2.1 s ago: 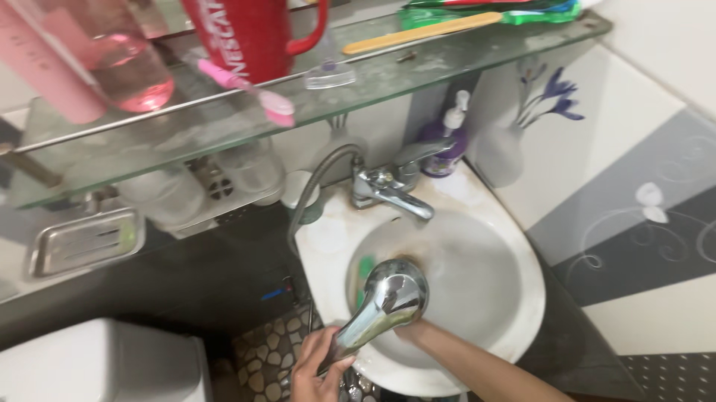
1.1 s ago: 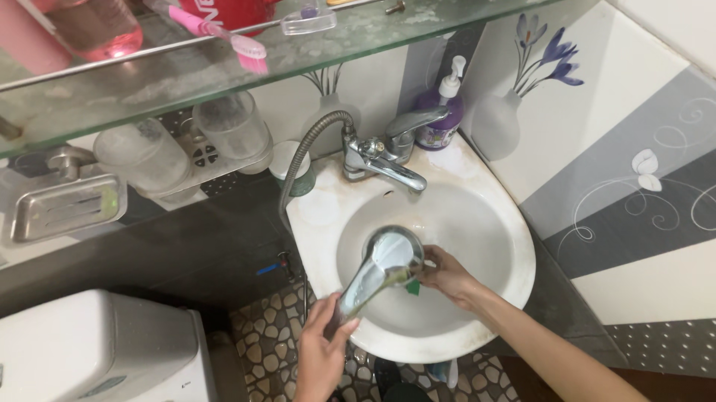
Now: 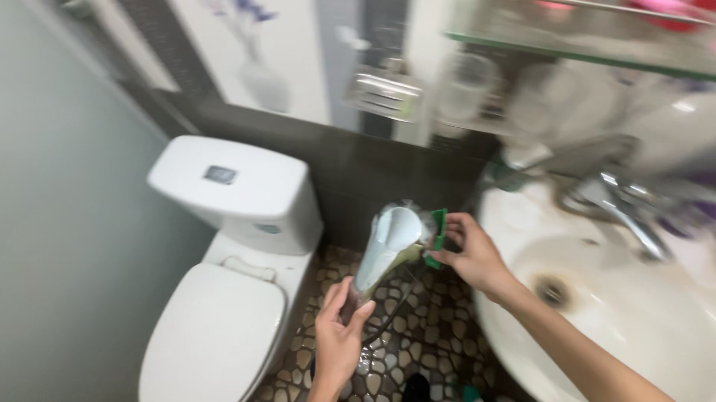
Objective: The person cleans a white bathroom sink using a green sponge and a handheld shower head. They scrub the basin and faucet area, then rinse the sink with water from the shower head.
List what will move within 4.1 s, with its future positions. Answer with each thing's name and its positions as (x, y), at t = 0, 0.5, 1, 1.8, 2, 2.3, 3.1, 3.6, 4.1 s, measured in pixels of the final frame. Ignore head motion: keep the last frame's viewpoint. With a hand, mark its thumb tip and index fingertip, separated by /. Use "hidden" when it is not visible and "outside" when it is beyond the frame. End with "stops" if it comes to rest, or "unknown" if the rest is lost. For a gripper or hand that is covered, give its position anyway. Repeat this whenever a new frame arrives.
chrome handheld shower head: (386, 248) (249, 275) (197, 291) (324, 268) (378, 244) (479, 217) (580, 226) (648, 170) (613, 99)
green sponge: (436, 238) (282, 203) (171, 209) (159, 197) stops
left hand: (371, 302)/(356, 277) (261, 328)/(245, 319) (215, 343)/(198, 335) (296, 326)/(282, 303) (351, 299)/(338, 272) (468, 261)/(460, 237) (528, 226)/(525, 220) (514, 226)/(493, 236) (481, 214)/(465, 222)
right hand: (434, 255)/(441, 221) (333, 218)/(340, 191) (256, 219)/(255, 192) (364, 240)/(352, 240) (417, 253)/(402, 248) (476, 238)/(455, 247) (624, 248)/(588, 266) (636, 187)/(631, 200) (603, 124)/(604, 129)

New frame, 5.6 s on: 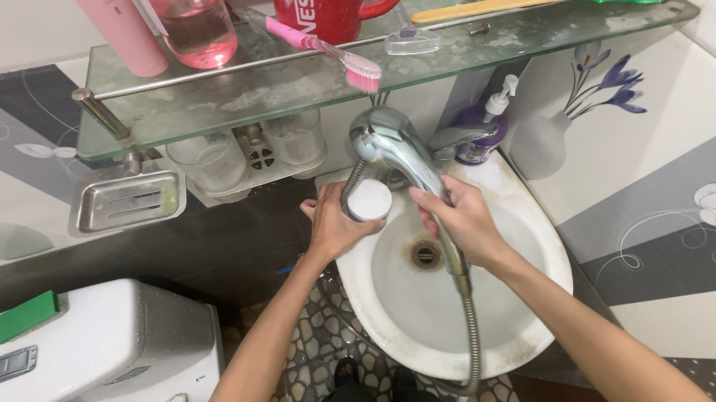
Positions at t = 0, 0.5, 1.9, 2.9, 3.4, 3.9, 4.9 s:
chrome handheld shower head: (409, 162) (413, 136) (505, 108) (570, 281) (471, 270) (566, 228) (641, 127)
green jar with white lid: (367, 203) (350, 191) (347, 179) stops
left hand: (382, 226)/(352, 183) (365, 209)/(331, 171) (412, 222)/(406, 225) (428, 264)/(421, 267) (379, 252)/(387, 254) (432, 229)/(442, 225) (409, 210)/(408, 245)
right hand: (417, 194)/(419, 196) (408, 158)/(414, 161) (498, 138)/(507, 128) (578, 318)/(580, 320) (474, 308)/(475, 311) (557, 274)/(557, 283) (597, 139)/(595, 153)

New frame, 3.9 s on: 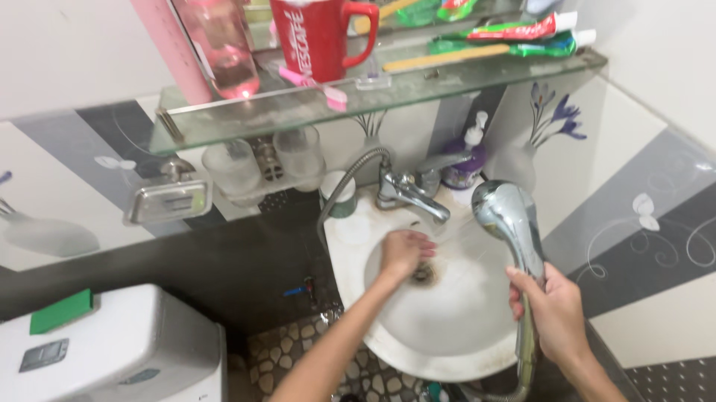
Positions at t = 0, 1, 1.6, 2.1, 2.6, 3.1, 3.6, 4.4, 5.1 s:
chrome handheld shower head: (518, 232) (561, 148) (532, 190) (538, 214) (478, 273) (435, 274) (417, 274) (407, 270) (416, 268)
left hand: (417, 242)/(426, 239) (394, 222)/(393, 251) (406, 237)/(398, 257) (408, 249)/(399, 261) (444, 266)/(451, 266) (411, 281)/(431, 294) (430, 277)/(414, 292) (414, 285)/(399, 296) (421, 288)/(409, 296)
right hand: (512, 270)/(514, 280) (530, 158)/(533, 169) (513, 209)/(516, 218) (525, 231)/(533, 237) (478, 310)/(483, 313) (433, 287)/(430, 297) (443, 270)/(412, 285) (423, 261)/(413, 257) (463, 191)/(466, 162)

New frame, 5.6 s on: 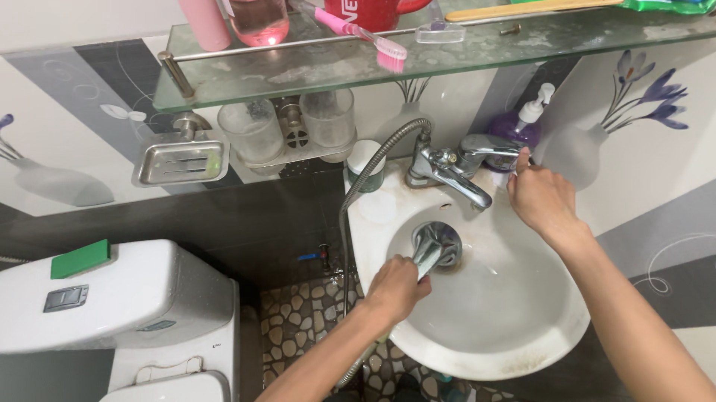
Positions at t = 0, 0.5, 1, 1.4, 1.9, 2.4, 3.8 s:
chrome handheld shower head: (427, 257) (381, 212) (380, 214) (377, 219) (387, 229) (468, 253) (473, 274)
left hand: (423, 287)/(415, 287) (380, 237)/(363, 229) (373, 239)/(359, 231) (365, 242)/(352, 232) (375, 258)/(360, 232) (452, 271)/(448, 265) (455, 302)/(449, 287)
right hand: (513, 177)/(525, 148) (501, 183)/(520, 147) (499, 191)/(527, 145) (509, 186)/(531, 149) (507, 187)/(513, 174) (521, 246)/(519, 238) (539, 157)/(530, 158)

